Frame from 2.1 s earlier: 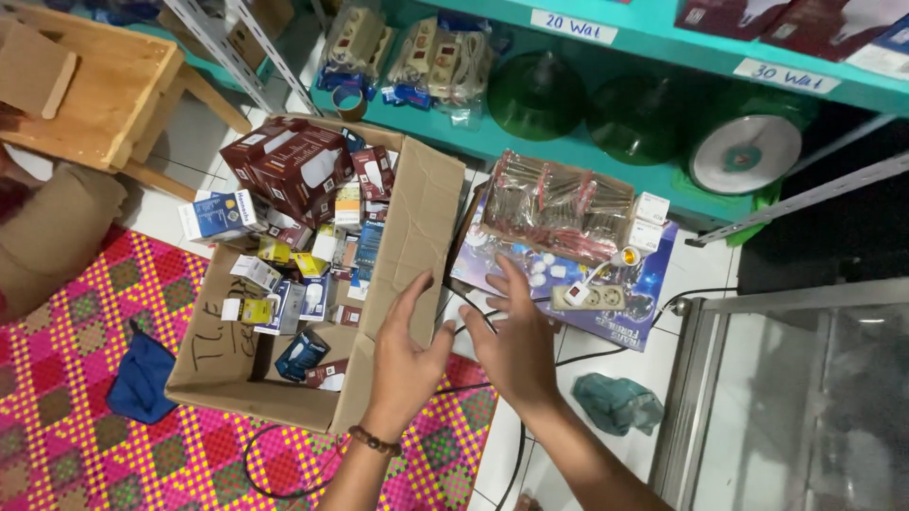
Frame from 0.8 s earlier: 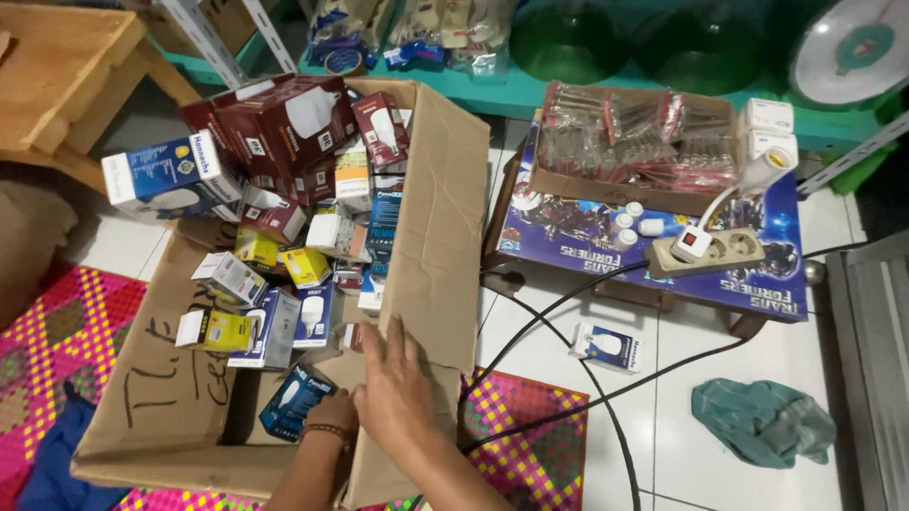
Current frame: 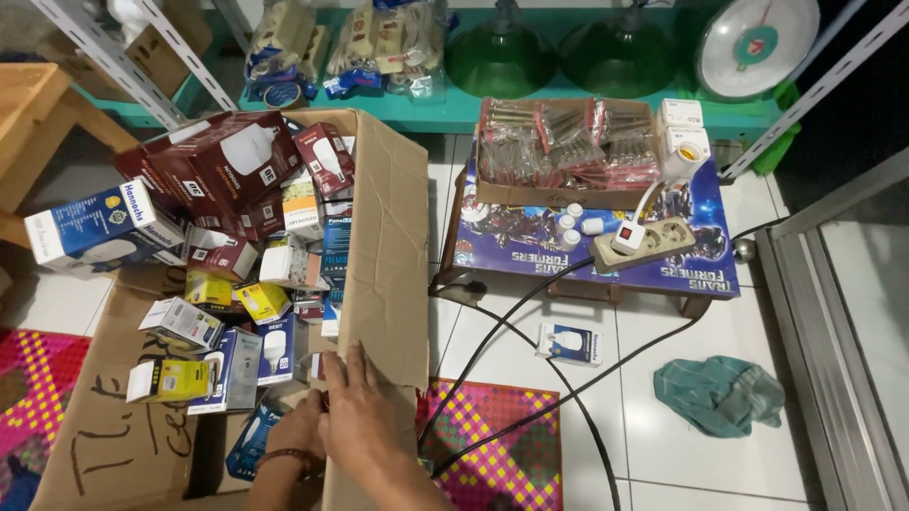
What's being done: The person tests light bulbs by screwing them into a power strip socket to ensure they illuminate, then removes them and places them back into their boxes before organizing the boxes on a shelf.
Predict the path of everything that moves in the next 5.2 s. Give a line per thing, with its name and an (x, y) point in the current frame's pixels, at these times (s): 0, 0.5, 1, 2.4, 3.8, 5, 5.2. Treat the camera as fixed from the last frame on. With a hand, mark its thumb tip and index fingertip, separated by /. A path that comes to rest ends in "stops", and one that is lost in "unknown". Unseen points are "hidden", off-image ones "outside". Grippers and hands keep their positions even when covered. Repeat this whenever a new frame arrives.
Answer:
maroon light bulb box: hidden (280, 395) (433, 333) (684, 134) (672, 175) (617, 209) (614, 212)
left hand: (330, 434)/(325, 411) (270, 370)/(237, 326) (386, 302)/(370, 275) (696, 147)/(593, 109) (648, 230)/(626, 175) (609, 267)/(598, 184) (612, 259)/(604, 192)
right hand: (319, 403)/(328, 355) (322, 428)/(337, 348) (467, 362)/(457, 322) (696, 174)/(666, 163) (730, 181)/(702, 179) (640, 219)/(632, 207) (638, 224)/(627, 208)

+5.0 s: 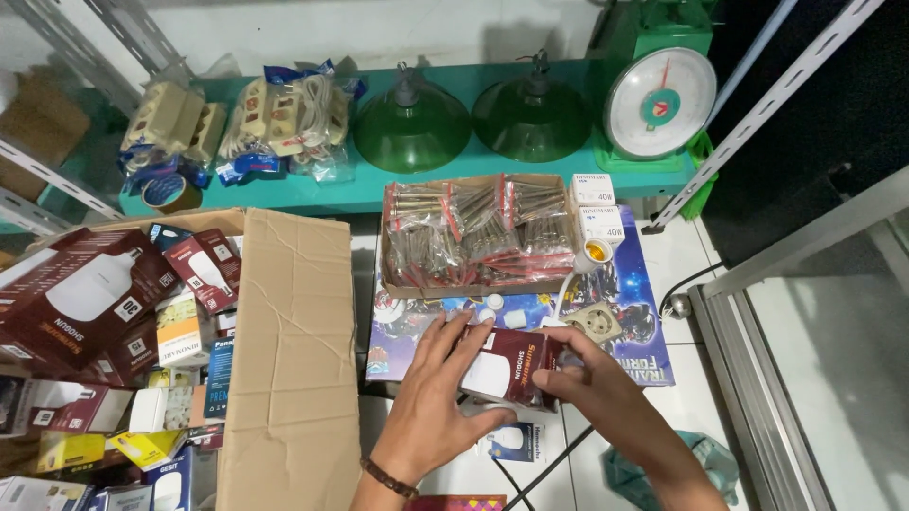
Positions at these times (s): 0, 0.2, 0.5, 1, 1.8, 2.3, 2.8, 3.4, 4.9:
maroon light bulb box: (506, 366) (502, 370) (503, 362) (507, 347) (503, 346) (497, 353) (493, 369) (490, 366) (462, 336)
white LED light bulb: hidden hidden hidden hidden (531, 349) (523, 354) (532, 364) (538, 361) (660, 228)
left hand: (512, 419)/(490, 321) (514, 410)/(497, 330) (520, 398)/(497, 324) (522, 388)/(481, 316) (522, 376)/(479, 315) (509, 376)/(478, 320) (509, 397)/(494, 334) (493, 402)/(488, 333) (561, 284)/(547, 279)
right hand: (535, 372)/(532, 340) (534, 377)/(528, 342) (561, 364)/(532, 328) (620, 344)/(610, 334) (524, 375)/(531, 328) (547, 353)/(528, 349) (544, 347)/(544, 317) (518, 384)/(532, 344) (675, 244)/(687, 188)

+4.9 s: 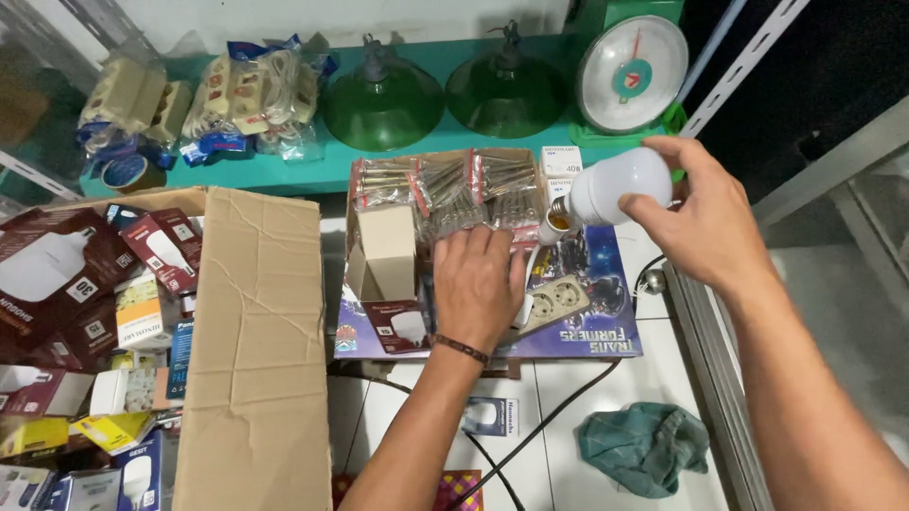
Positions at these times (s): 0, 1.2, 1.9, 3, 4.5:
white LED light bulb: (616, 189) (595, 184) (589, 185) (585, 185) (583, 190)
left hand: (520, 250)/(506, 246) (564, 245)/(555, 220) stops
right hand: (630, 203)/(644, 146) (579, 181)/(593, 134) (567, 176)/(601, 140) (573, 198)/(590, 139) (571, 195)/(592, 150)

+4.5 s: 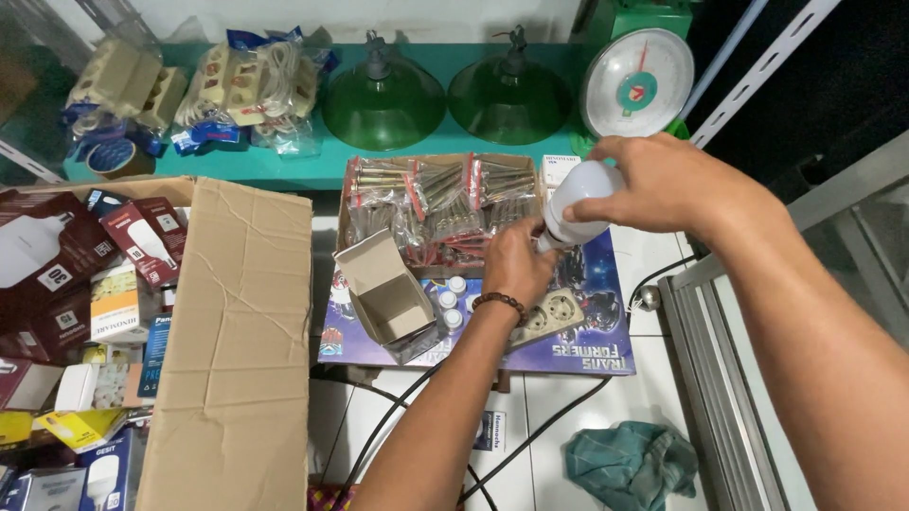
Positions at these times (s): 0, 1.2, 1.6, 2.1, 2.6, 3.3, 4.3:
left hand: (558, 259)/(551, 234) (517, 369)/(507, 318) (523, 372)/(508, 315) (514, 375)/(507, 318) (520, 374)/(508, 316) stops
right hand: (570, 208)/(593, 162) (568, 233)/(635, 176) (540, 252)/(550, 242) (536, 249)/(544, 245) (536, 250)/(544, 248) (537, 253)/(538, 256) (537, 252)/(541, 257)

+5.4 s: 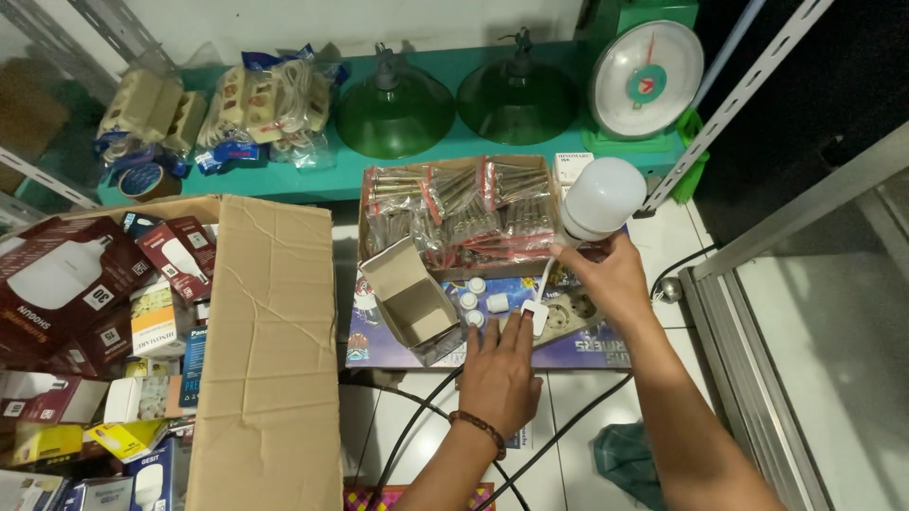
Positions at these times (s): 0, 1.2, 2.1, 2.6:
left hand: (539, 381)/(527, 317) (572, 257)/(566, 244) stops
right hand: (553, 246)/(579, 227) (578, 197)/(606, 164) (574, 191)/(622, 161) (570, 216)/(603, 152)

